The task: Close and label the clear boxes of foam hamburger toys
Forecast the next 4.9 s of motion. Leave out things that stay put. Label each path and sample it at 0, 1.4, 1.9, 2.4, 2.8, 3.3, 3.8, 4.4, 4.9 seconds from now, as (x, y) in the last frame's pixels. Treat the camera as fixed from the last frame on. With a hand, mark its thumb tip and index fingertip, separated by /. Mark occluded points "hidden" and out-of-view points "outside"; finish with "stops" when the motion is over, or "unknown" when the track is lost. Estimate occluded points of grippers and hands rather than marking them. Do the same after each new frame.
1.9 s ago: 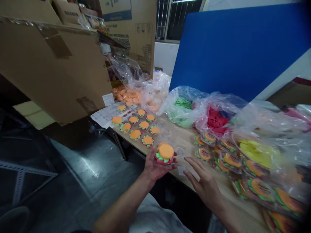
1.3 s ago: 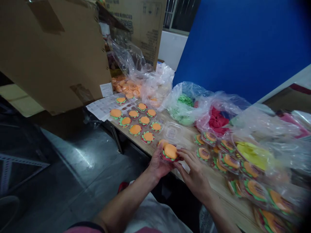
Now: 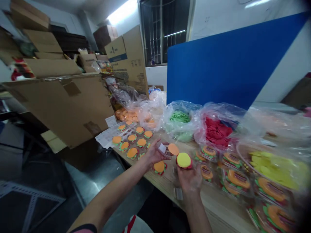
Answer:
foam hamburger toy: (184, 161) hidden hidden (183, 170) (206, 189) (201, 195) (201, 193) (203, 192) (200, 191)
clear plastic clamshell box: (164, 149) (93, 200) hidden hidden hidden hidden hidden hidden hidden
clear plastic clamshell box: (178, 189) (178, 189) (178, 189) (178, 189) (178, 189) (182, 183) (185, 172) (183, 183) (187, 187)
left hand: (161, 139)/(167, 144) (91, 200)/(92, 194) (90, 173)/(92, 173) (114, 169)/(114, 172) (153, 199)/(152, 202) (188, 196)/(181, 178) (203, 207)/(208, 186) (179, 187)/(175, 184) (193, 188)/(187, 178)

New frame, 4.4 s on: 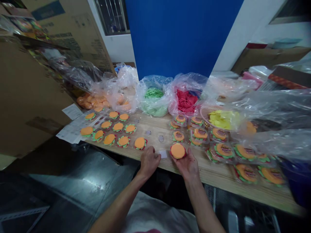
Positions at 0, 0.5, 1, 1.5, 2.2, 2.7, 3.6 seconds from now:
foam hamburger toy: (178, 151) (176, 151) (170, 147) (170, 144) (158, 146) (152, 147) (154, 149)
clear plastic clamshell box: (162, 150) (165, 152) (168, 149) (169, 146) (158, 147) (152, 147) (154, 150)
left hand: (159, 154)/(156, 153) (169, 151)/(165, 146) (171, 143)/(163, 141) (173, 140)/(168, 142) (151, 138)/(159, 139) (149, 140)/(154, 141) (148, 140)/(156, 140)
right hand: (187, 147)/(183, 145) (184, 146)/(180, 145) (183, 144)/(175, 141) unknown

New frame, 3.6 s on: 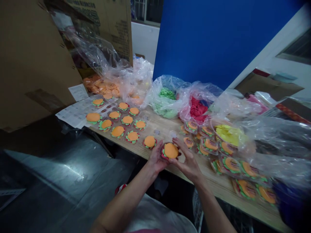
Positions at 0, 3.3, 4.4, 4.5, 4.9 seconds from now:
foam hamburger toy: (171, 151) hidden (167, 157) (167, 155) (179, 166)
clear plastic clamshell box: (171, 153) hidden (167, 158) (167, 156) (178, 167)
right hand: (169, 157)/(171, 142) outside (175, 170)/(170, 151) (173, 181)/(168, 161) (188, 158)/(187, 163)

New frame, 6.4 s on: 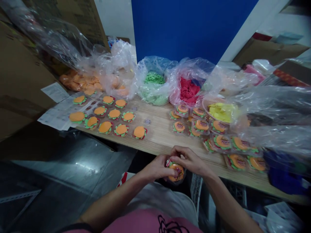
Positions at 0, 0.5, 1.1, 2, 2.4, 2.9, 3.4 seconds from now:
foam hamburger toy: (176, 173) (174, 163) (175, 176) (173, 178) (172, 176) (172, 163) (174, 154)
clear plastic clamshell box: (176, 174) (174, 163) (175, 178) (173, 179) (172, 177) (172, 164) (174, 155)
left hand: (177, 175)/(180, 167) (178, 168)/(177, 158) (177, 176)/(177, 172) (174, 182)/(179, 170) (175, 179)/(175, 172) (168, 153)/(172, 158) (168, 149)/(165, 156)
right hand: (171, 157)/(174, 160) (182, 150)/(183, 155) (172, 158)/(177, 164) (168, 161)/(173, 167) (170, 159)/(174, 165) (183, 156)/(183, 164) (187, 151)/(186, 159)

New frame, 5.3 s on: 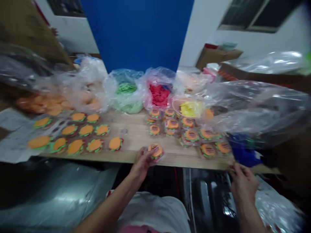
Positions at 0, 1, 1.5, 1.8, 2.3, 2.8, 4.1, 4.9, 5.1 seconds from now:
foam hamburger toy: (155, 153) (142, 153) (135, 118) stops
clear plastic clamshell box: (155, 153) (142, 155) (135, 120) stops
foam hamburger in clear box: (115, 144) (115, 144) (115, 144) (115, 144) (121, 150) (122, 153) (141, 168) (144, 171) (141, 163)
left hand: (154, 150)/(152, 148) (136, 152)/(136, 151) (113, 159)/(114, 158) (103, 155)/(102, 154) (105, 151)/(109, 153) (104, 149)/(118, 152) (137, 167)/(140, 165) (140, 169)/(142, 165) (140, 165)/(140, 159)

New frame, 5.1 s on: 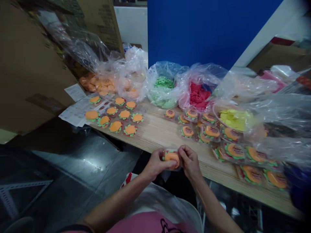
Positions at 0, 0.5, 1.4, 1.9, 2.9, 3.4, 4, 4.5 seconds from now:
foam hamburger in clear box: (172, 160) (173, 172) (172, 178) (173, 182) (192, 177) (200, 175) (189, 159) (178, 157)
left hand: (177, 163)/(174, 157) (176, 176)/(173, 169) (174, 181)/(173, 174) (176, 184)/(174, 177) unknown
right hand: (178, 149)/(180, 155) (172, 157)/(175, 161) (171, 165)/(173, 168) (174, 165)/(176, 171) outside unknown

